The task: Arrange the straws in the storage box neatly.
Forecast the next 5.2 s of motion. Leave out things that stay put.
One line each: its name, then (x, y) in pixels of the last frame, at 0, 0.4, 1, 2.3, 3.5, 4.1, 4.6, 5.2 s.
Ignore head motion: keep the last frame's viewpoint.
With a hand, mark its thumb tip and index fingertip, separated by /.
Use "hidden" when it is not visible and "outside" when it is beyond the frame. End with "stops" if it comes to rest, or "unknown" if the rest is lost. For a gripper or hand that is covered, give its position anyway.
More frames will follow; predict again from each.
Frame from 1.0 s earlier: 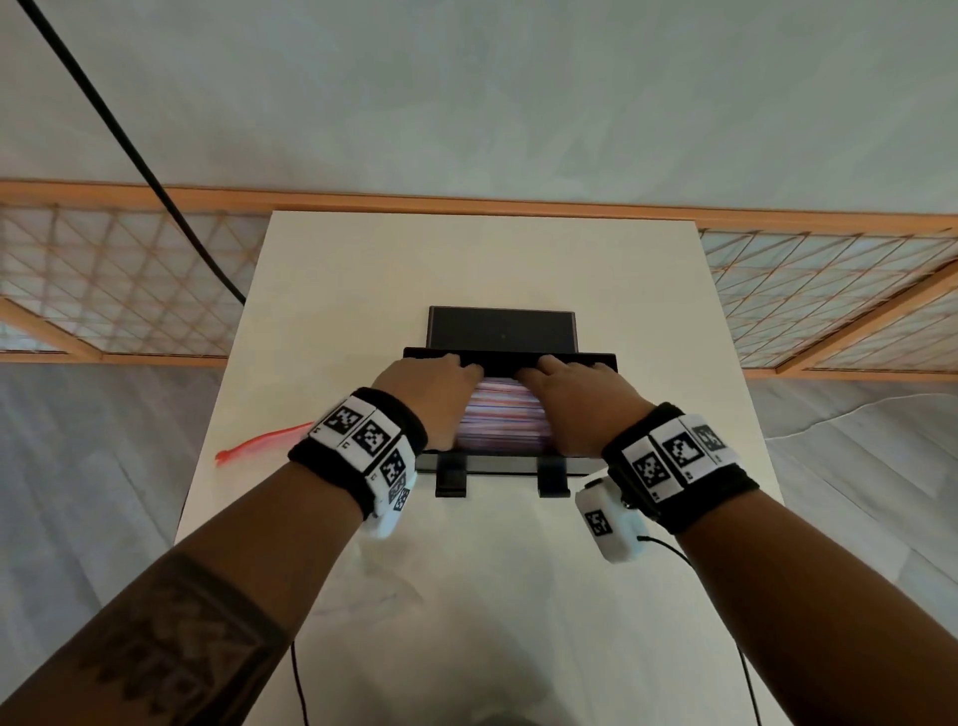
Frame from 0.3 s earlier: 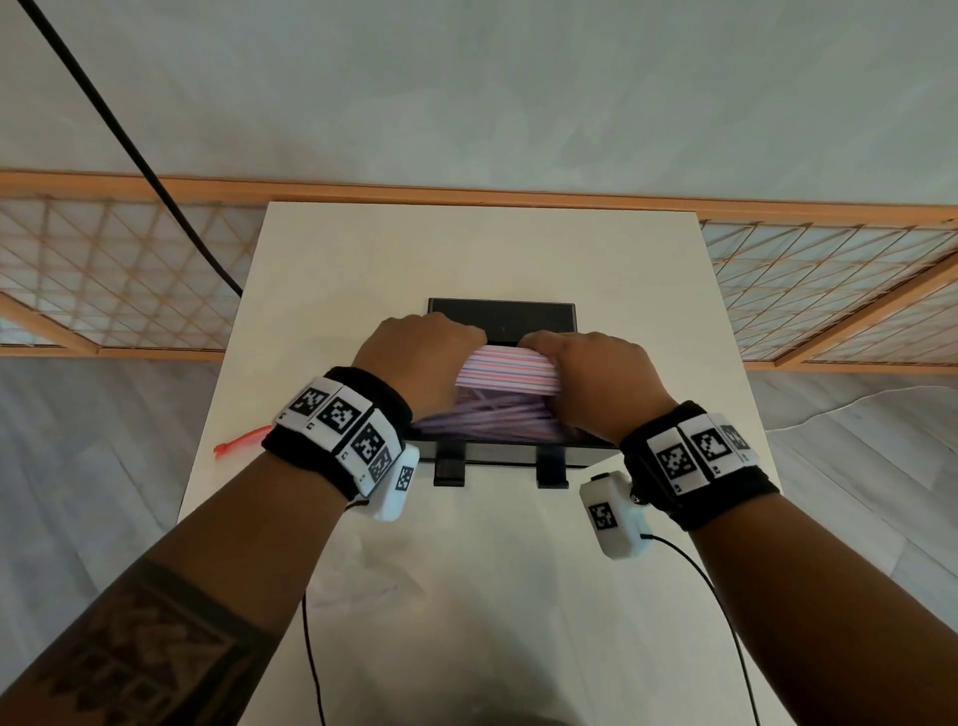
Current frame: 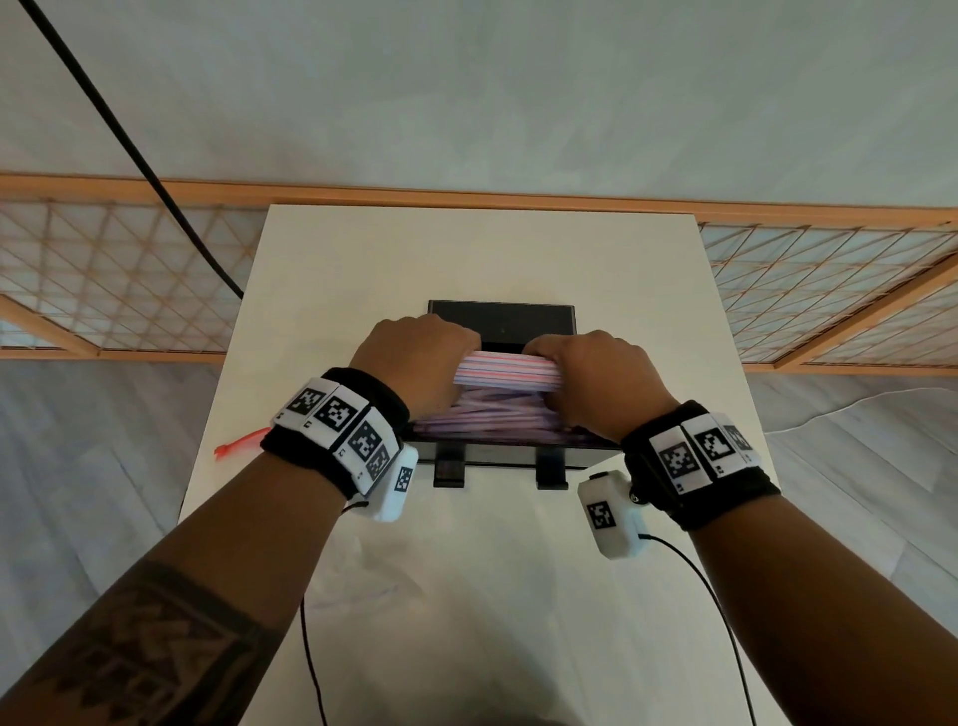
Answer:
bunch of pink and blue striped straws: (506, 374) (503, 389) (508, 355) (499, 308) (512, 354) (510, 391) (513, 404) (512, 404)
left hand: (457, 376)/(470, 358) (453, 404)/(466, 375) (455, 378)/(460, 348) (446, 352)/(446, 321) (500, 376)/(477, 362) (479, 389)/(496, 374) (479, 423)/(491, 371) (438, 421)/(456, 360)
right hand: (553, 383)/(528, 359) (530, 414)/(529, 377) (529, 385)/(531, 332) (518, 419)/(507, 385) (500, 421)/(497, 398) (495, 434)/(506, 402) (547, 431)/(558, 376) (586, 439)/(571, 381)

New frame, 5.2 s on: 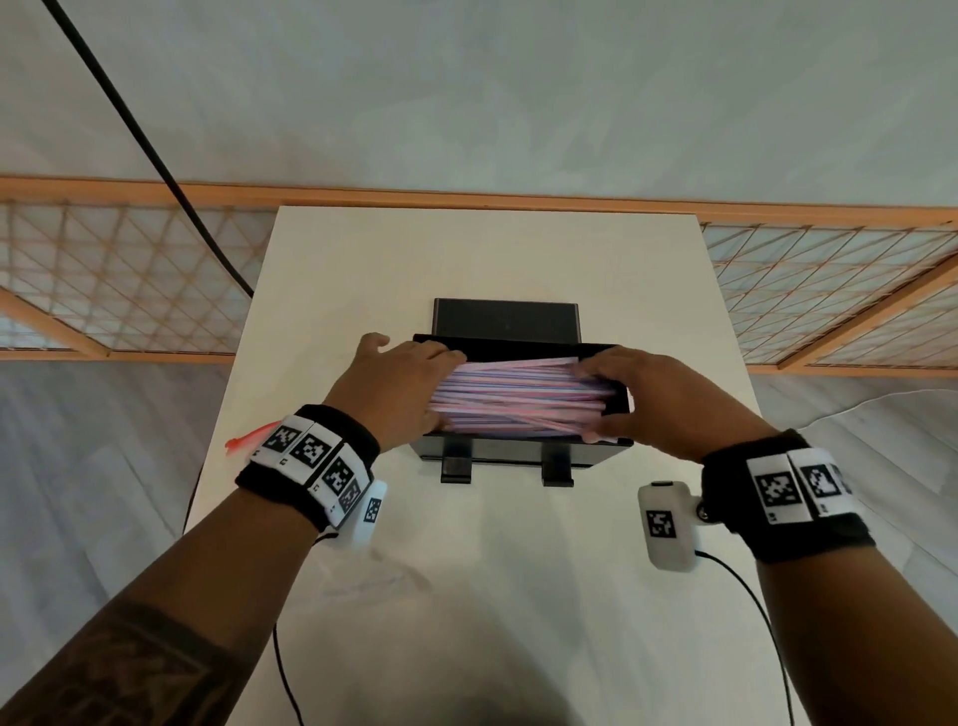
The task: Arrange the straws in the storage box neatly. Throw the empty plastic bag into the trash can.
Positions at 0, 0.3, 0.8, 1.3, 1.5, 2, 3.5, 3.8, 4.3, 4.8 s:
clear plastic bag with red zip strip: (341, 569) (341, 569) (341, 569) (341, 569) (341, 569) (341, 569) (341, 569) (330, 510) (287, 543) (36, 544)
left hand: (445, 413)/(463, 354) (451, 399)/(464, 354) (483, 409)/(482, 350) (466, 424)/(478, 375) (459, 407)/(473, 369) (493, 421)/(463, 373) (387, 351)/(401, 341) (368, 475)/(334, 410) (291, 467)/(284, 480) (188, 636)/(72, 493)
right hand: (590, 430)/(576, 373) (583, 406)/(568, 368) (544, 412)/(548, 381) (553, 427)/(539, 383) (562, 411)/(549, 377) (529, 448)/(566, 383) (644, 364)/(638, 331) (540, 413)/(531, 383) (308, 582)/(300, 458) (156, 521)/(110, 520)

